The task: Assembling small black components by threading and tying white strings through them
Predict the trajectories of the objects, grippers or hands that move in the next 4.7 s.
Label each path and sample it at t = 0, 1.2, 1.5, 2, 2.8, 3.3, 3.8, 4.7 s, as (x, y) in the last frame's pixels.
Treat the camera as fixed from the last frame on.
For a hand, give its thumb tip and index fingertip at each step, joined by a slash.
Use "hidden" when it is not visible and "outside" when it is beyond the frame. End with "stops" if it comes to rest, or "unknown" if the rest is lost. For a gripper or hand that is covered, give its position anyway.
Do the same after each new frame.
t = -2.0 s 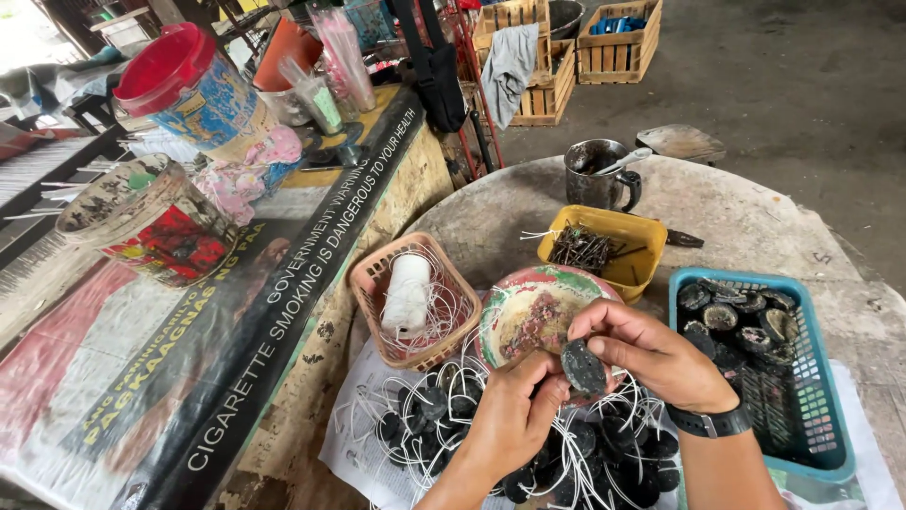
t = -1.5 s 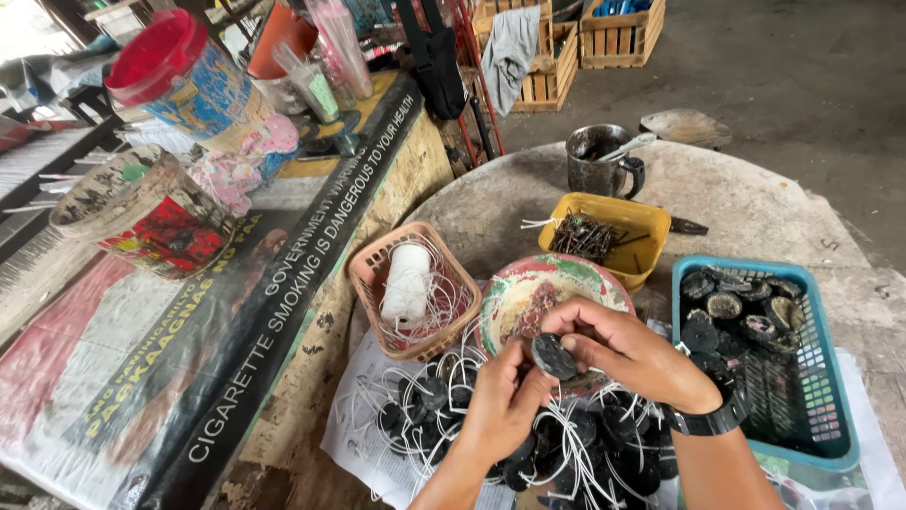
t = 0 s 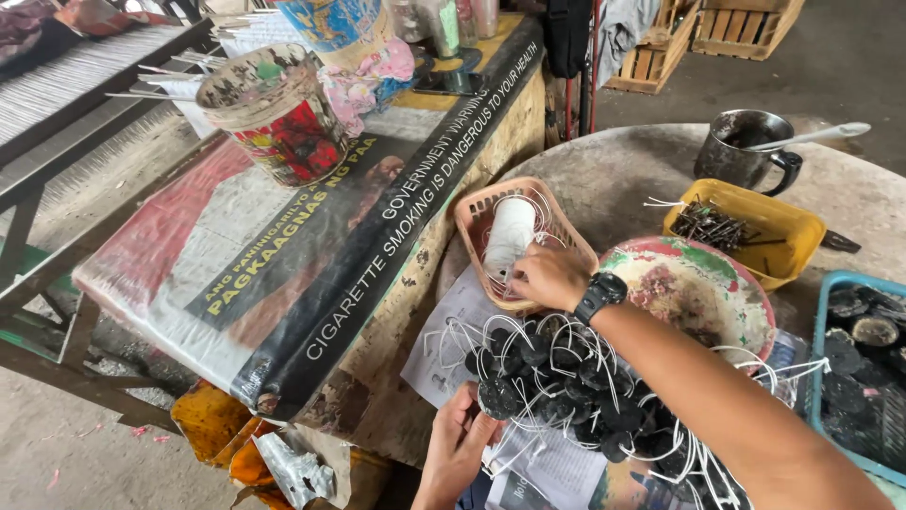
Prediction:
black round disc: (491, 398) (617, 372) (695, 361) (719, 358) (692, 365) (719, 346) (752, 328) (896, 287)
short white string: hidden (795, 340) (873, 373) (828, 408) (831, 356) (751, 347) (774, 339) (903, 310)
left hand: (495, 403)/(495, 417) (613, 377)/(614, 389) (685, 371)/(691, 377) (726, 367)/(716, 377) (696, 373)/(689, 376) (708, 353)/(700, 362) (753, 359)/(742, 377) (695, 333)/(691, 333)
right hand: (506, 281)/(519, 278) outside outside outside outside (740, 401)/(755, 342) (792, 331)/(783, 311) outside

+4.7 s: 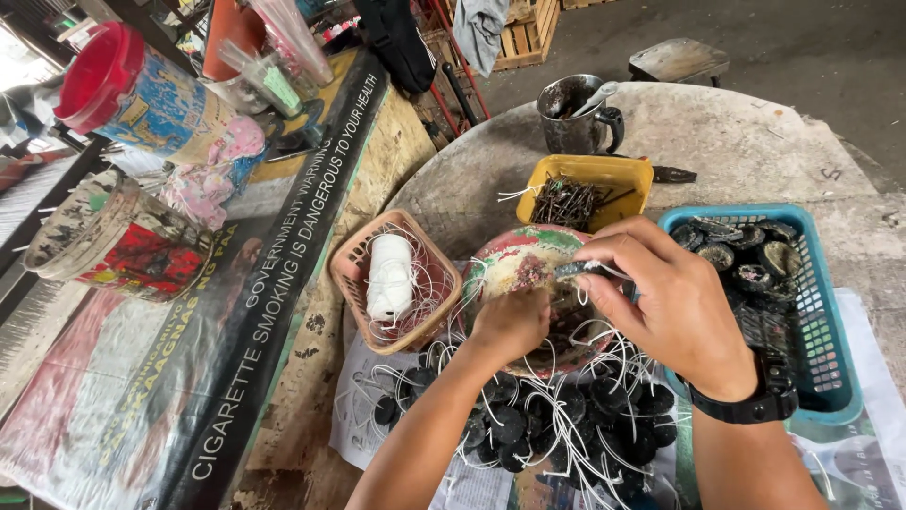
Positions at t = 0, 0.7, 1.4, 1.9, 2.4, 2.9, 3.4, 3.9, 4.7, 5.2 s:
black round disc: (578, 269) (549, 273) (541, 274) (536, 279) (527, 318) (493, 389) (522, 411) (520, 401) hidden hidden
short white string: (582, 292) (576, 266) (573, 271) (570, 279) (570, 296) (521, 318) hidden hidden hidden hidden
black-handled threading hook: hidden (465, 321) (482, 317) (483, 310) (502, 385) hidden hidden hidden hidden hidden
left hand: (534, 325)/(534, 324) (500, 300)/(503, 296) (522, 289)/(512, 292) (526, 296)/(503, 296) (507, 313)/(512, 320) (498, 389)/(487, 385) (531, 438)/(516, 421) (511, 413)/(504, 403) (484, 429)/(479, 425) (477, 417)/(480, 399)
right hand: (585, 275)/(581, 257) (566, 271)/(541, 243) (562, 289)/(540, 242) (558, 287)/(542, 255) (596, 254)/(566, 251) (622, 259)/(604, 216) (798, 223)/(808, 205) (777, 255)/(762, 244) (739, 246)/(751, 257) (762, 234)/(770, 233)

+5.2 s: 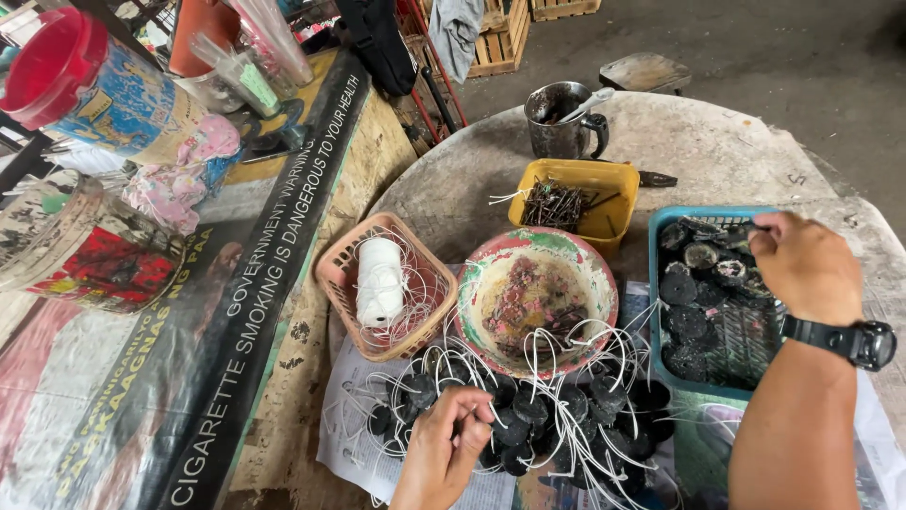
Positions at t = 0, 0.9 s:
black round disc: (755, 229) (523, 295)
left hand: (493, 425)/(492, 406) (509, 328)/(516, 324)
right hand: (751, 234)/(756, 234) (546, 313)/(519, 273)

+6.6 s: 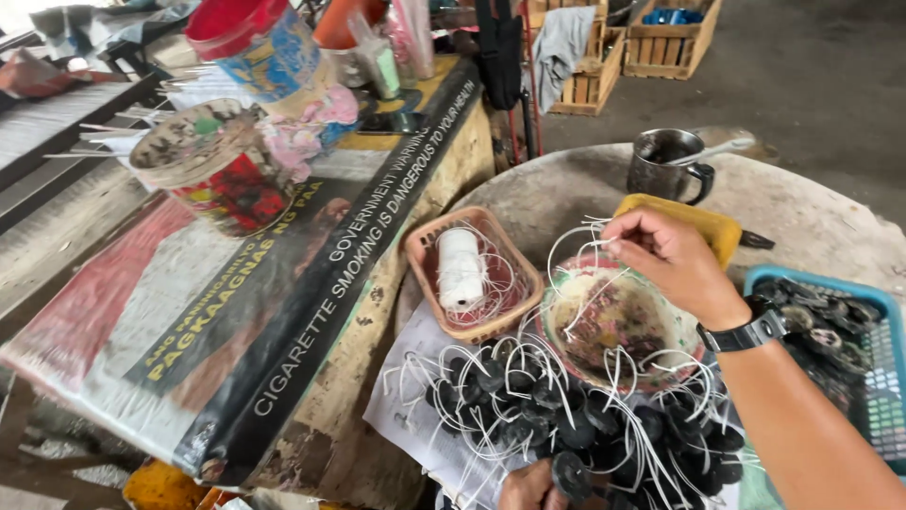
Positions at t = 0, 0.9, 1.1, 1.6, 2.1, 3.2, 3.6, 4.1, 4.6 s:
black round disc: (571, 475) (643, 405) (663, 386) (676, 379) (635, 375) (647, 323) (714, 291) (739, 276) (717, 270)
short white string: (566, 262) (698, 319) (717, 363) (694, 355) (676, 348) (652, 356) (683, 325) (717, 315) (717, 291)
left hand: (573, 467)/(606, 478) (637, 412)/(635, 421) (651, 395)/(651, 394) (670, 380)/(666, 382) (639, 380)/(644, 386) (637, 344)/(633, 359) (625, 312)/(609, 328) (596, 341)/(609, 340) (610, 298)/(613, 295)
right hand: (614, 243)/(607, 235) (765, 264)/(767, 263) (750, 266)/(758, 273) (712, 272)/(707, 274) (702, 266)/(699, 264) (662, 325)/(640, 306) (722, 301)/(700, 278) (744, 287)/(728, 260) (733, 276)/(715, 251)

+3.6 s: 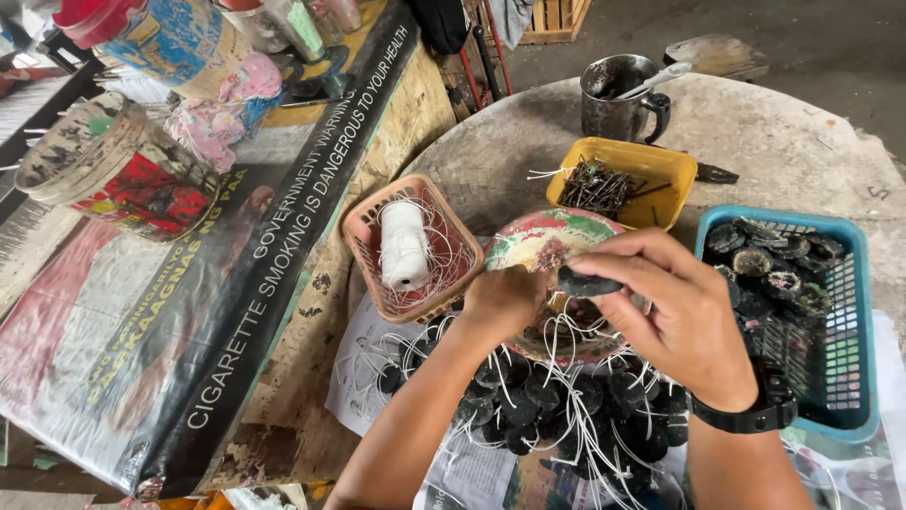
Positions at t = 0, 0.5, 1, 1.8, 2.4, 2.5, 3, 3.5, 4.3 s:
black round disc: (587, 280) (616, 259) (611, 246) (589, 256) (586, 254) (588, 255) (590, 260) (597, 391) hidden
short white string: (555, 323) (593, 307) (612, 269) (623, 247) (628, 249) (629, 250) (604, 273) hidden hidden
black-handled threading hook: hidden hidden hidden hidden (535, 297) (536, 296) (536, 292) (527, 372) (438, 440)
left hand: (545, 287)/(531, 306) (528, 316)/(544, 312) (518, 279)/(521, 275) (562, 286)/(569, 278) (566, 279)/(554, 243) (568, 278)/(554, 243) (577, 277)/(557, 261) (567, 385)/(565, 375) (525, 468)/(518, 459)
right hand: (596, 291)/(573, 266) (620, 273)/(606, 240) (627, 251)/(609, 223) (610, 256)/(586, 229) (600, 263)/(594, 237) (598, 264)/(593, 239) (609, 263)/(600, 232) (694, 222)/(668, 210) (649, 242)/(645, 223)

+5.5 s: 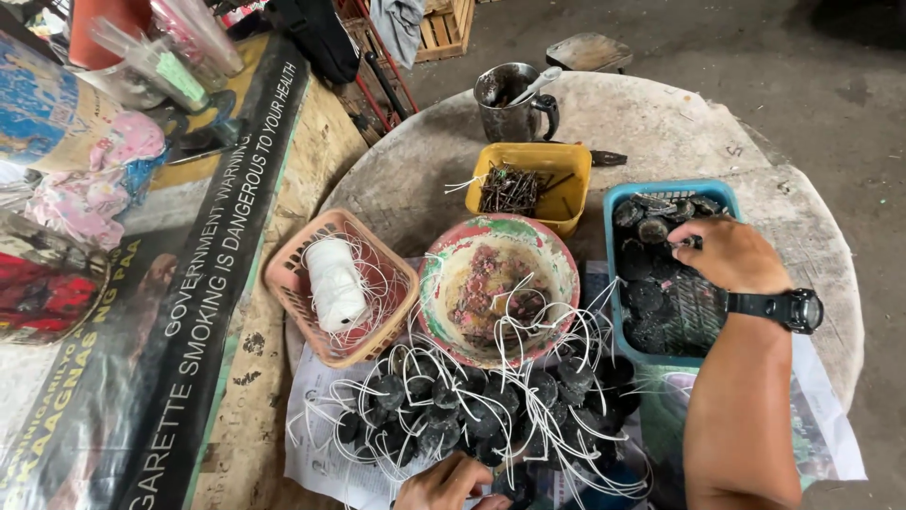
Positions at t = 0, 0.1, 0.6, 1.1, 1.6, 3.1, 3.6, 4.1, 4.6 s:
small black round disc: hidden hidden (681, 213) (578, 235) (540, 261) (417, 382) (458, 369) (458, 376) (345, 372)
short white string: hidden hidden hidden hidden hidden (519, 300) (533, 311) (439, 368) (366, 419)
left hand: (505, 489)/(482, 486) (507, 489)/(483, 483) (495, 433)/(495, 441) (528, 330)/(528, 322) (515, 306)/(517, 297) (412, 398)/(427, 406) (448, 382)/(455, 391) (454, 388)/(464, 399) (351, 389)/(376, 393)
right hand: (675, 250)/(668, 242) (674, 251)/(665, 245) (680, 234)/(674, 207) (596, 256)/(599, 226) (561, 283)/(560, 249) (537, 281)/(523, 259) (509, 285)/(478, 281) (472, 340)/(437, 330) (433, 446)/(410, 396)

